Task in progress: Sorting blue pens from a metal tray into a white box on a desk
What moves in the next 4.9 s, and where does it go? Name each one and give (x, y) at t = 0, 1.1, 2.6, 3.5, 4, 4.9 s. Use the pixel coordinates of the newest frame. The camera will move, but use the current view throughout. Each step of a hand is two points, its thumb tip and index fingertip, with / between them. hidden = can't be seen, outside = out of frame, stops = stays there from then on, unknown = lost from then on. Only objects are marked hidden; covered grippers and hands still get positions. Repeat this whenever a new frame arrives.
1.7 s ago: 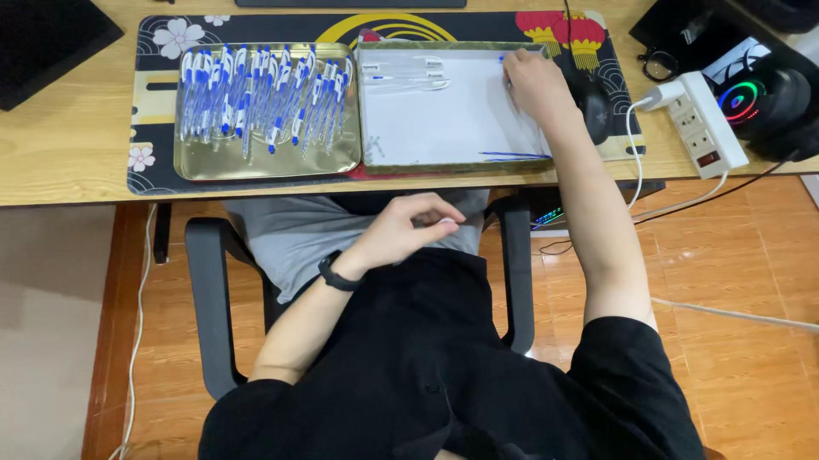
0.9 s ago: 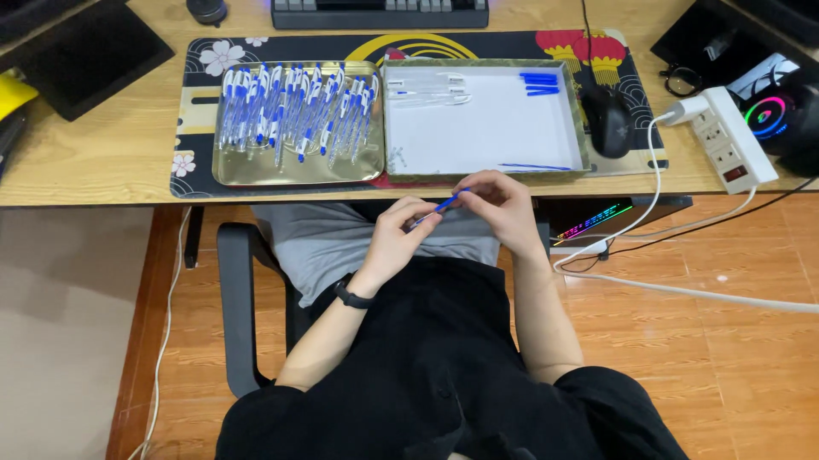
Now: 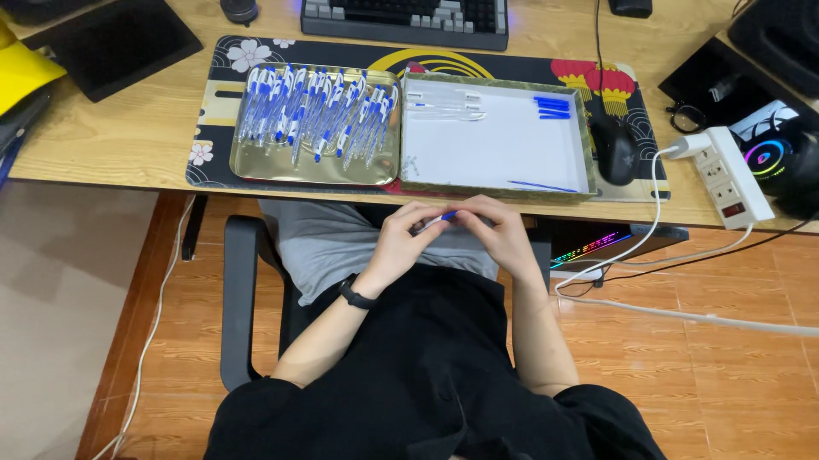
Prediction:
clear pen with white clip: (425, 226) (404, 232) (423, 233) (426, 223) (426, 221) (339, 89)
blue pen plunger: (448, 216) (397, 206) (410, 205) (420, 190) (424, 185) (350, 61)
black computer mouse: (614, 149) (610, 133) (605, 134) (609, 135) (609, 137) (603, 136)
left hand: (446, 223)/(447, 212) (399, 195)/(406, 222) (411, 199)/(429, 201) (427, 206)/(443, 190) (427, 207)/(444, 194) (359, 86)/(342, 85)
right hand: (455, 213)/(449, 208) (601, 131)/(624, 116) (595, 137)/(613, 120) (595, 138)/(614, 119) (597, 140)/(618, 120) (595, 137)/(612, 117)

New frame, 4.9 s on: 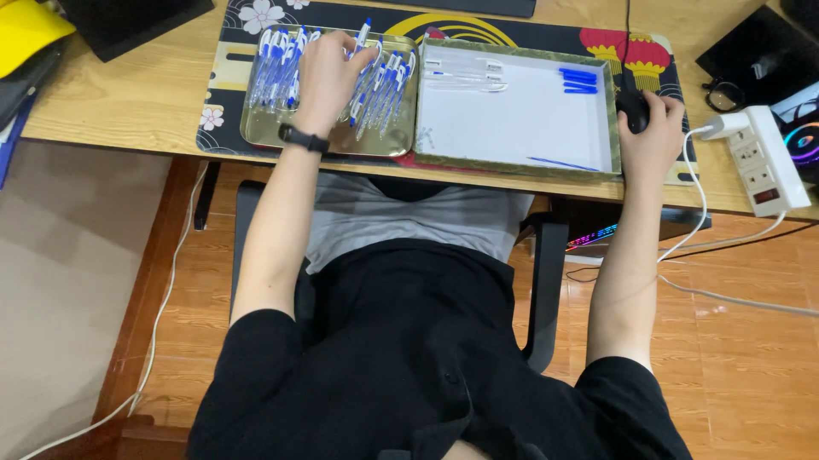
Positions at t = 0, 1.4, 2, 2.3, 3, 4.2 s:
clear pen with white clip: hidden (480, 46) (439, 174) (436, 174) (441, 177) (426, 183)
left hand: (376, 51)/(358, 50) (467, 65)/(469, 54) (437, 185)/(441, 159) (434, 182)/(438, 159) (437, 185)/(444, 164) (438, 187)/(444, 185)
right hand: (624, 115)/(644, 93) (656, 97)/(681, 85) (430, 143)/(428, 132) (433, 137)/(431, 131) (435, 139)/(434, 133) (439, 183)/(440, 175)

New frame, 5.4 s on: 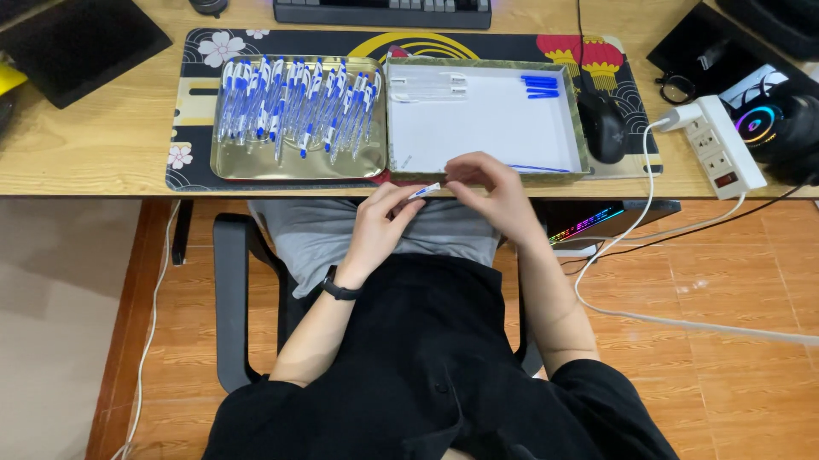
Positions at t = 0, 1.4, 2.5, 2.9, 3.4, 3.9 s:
clear pen with white clip: (415, 197) (419, 208) (408, 217) stops
blue ink refill: (537, 167) (529, 169) (455, 207) (445, 209) hidden hidden
left hand: (421, 203)/(425, 186) (426, 213)/(438, 193) (430, 216)/(433, 208) (431, 216)/(432, 210) (428, 214)/(427, 191) (434, 217)/(435, 196)
right hand: (447, 186)/(445, 165) (532, 174)/(533, 165) (466, 208)/(456, 205) (462, 209)/(454, 206) (508, 153)/(497, 130) (591, 115)/(611, 96)

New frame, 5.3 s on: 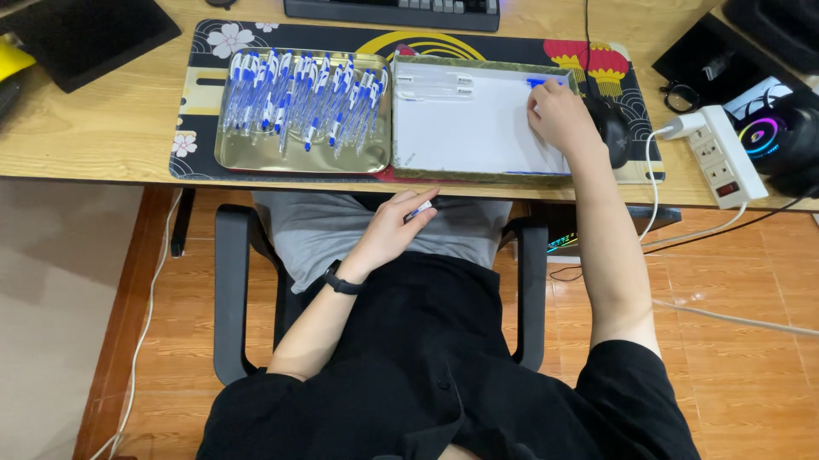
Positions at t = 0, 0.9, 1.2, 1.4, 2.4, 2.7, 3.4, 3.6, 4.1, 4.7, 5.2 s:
clear pen with white clip: (415, 213) (419, 222) (416, 219) (416, 224) (413, 214) (416, 212) (412, 213) (410, 213) (413, 214) (421, 218) (433, 210)
blue pen plunger: hidden (528, 116) (478, 181) (444, 211) (440, 206) (442, 209) (434, 204) (438, 201) (436, 206) (440, 215) (458, 212)
left hand: (433, 212)/(439, 188) (441, 224)/(453, 203) (439, 216)/(448, 206) (441, 221)/(449, 211) (432, 210)/(438, 200) (434, 210)/(438, 202) (433, 213)/(435, 203) (431, 211)/(434, 203) (432, 213)/(435, 203) (440, 229)/(433, 170) (427, 214)/(437, 205)
right hand: (534, 109)/(536, 110) (524, 118)/(523, 110) (475, 164)/(470, 156) (441, 196)/(436, 191) (446, 208)/(442, 200) (449, 208)/(440, 202) (446, 204)/(444, 197) (453, 197)/(450, 192) (444, 204)/(441, 197) (438, 216)/(433, 207) (460, 205)/(445, 201)

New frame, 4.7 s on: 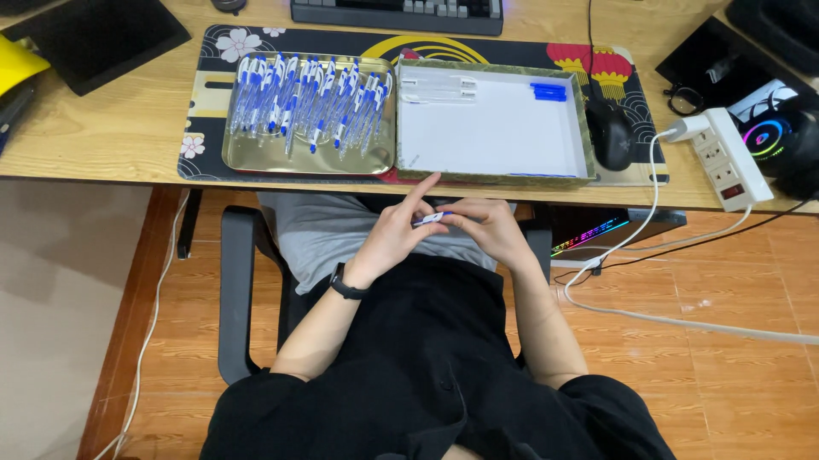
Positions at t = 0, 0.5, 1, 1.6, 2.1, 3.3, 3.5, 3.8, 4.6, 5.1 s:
clear pen with white clip: (426, 220) (439, 212) (443, 214) (441, 219) (443, 218) (444, 226) (445, 225) (445, 227) stops
blue pen plunger: (447, 215) (465, 212) (466, 212) (467, 214) (467, 216) hidden hidden hidden (475, 232) (472, 224)
left hand: (446, 230)/(439, 172) (433, 216)/(442, 207) (434, 219)/(445, 208) (438, 224)/(449, 211) (439, 222)/(449, 211) (446, 229)/(450, 224) (447, 229)/(454, 222) (449, 240)/(456, 221) (448, 234)/(456, 226) (445, 235)/(453, 224)
right hand: (444, 218)/(439, 209) (466, 207)/(451, 203) (468, 206)/(446, 209) (460, 216)/(447, 218) (470, 207)/(446, 211) (470, 223)/(456, 230) (474, 218)/(457, 228) (468, 218)/(459, 230) (487, 217)/(459, 230) (465, 227)/(461, 232)

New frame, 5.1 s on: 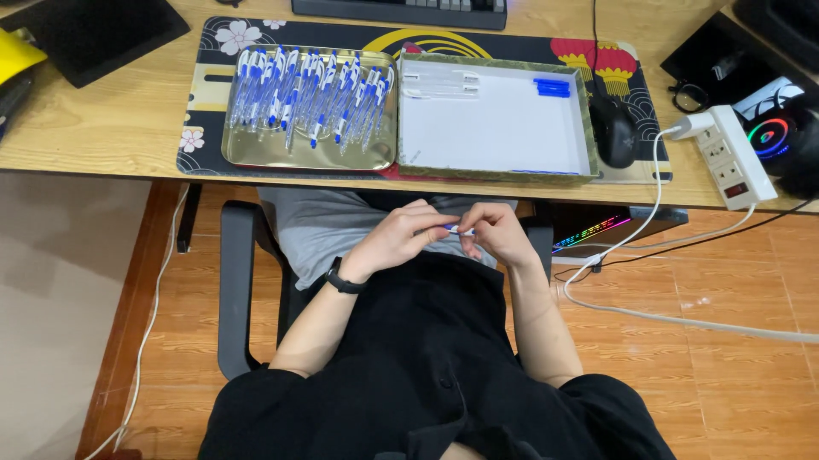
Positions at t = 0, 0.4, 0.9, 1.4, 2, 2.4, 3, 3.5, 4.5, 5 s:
clear pen with white clip: (452, 229) (449, 218) (445, 211) (445, 213) (348, 111) (352, 85) (346, 45) (334, 71) (336, 80) (336, 80)
left hand: (448, 232)/(456, 222) (449, 232)/(456, 211) (444, 216)/(450, 205) (444, 221)/(453, 205) (350, 122)/(347, 96) (364, 102)/(366, 82) (345, 51)/(350, 37) (326, 82)/(345, 73) (408, 126)/(419, 111) (414, 127)/(421, 118)
right hand: (468, 224)/(463, 229) (474, 204)/(462, 209) (485, 197)/(456, 194) (478, 197)/(458, 201) (578, 197)/(556, 195) (576, 197)/(555, 198) (581, 197)/(558, 198) (586, 160)/(561, 164) (465, 101)/(460, 97) (470, 101)/(473, 100)

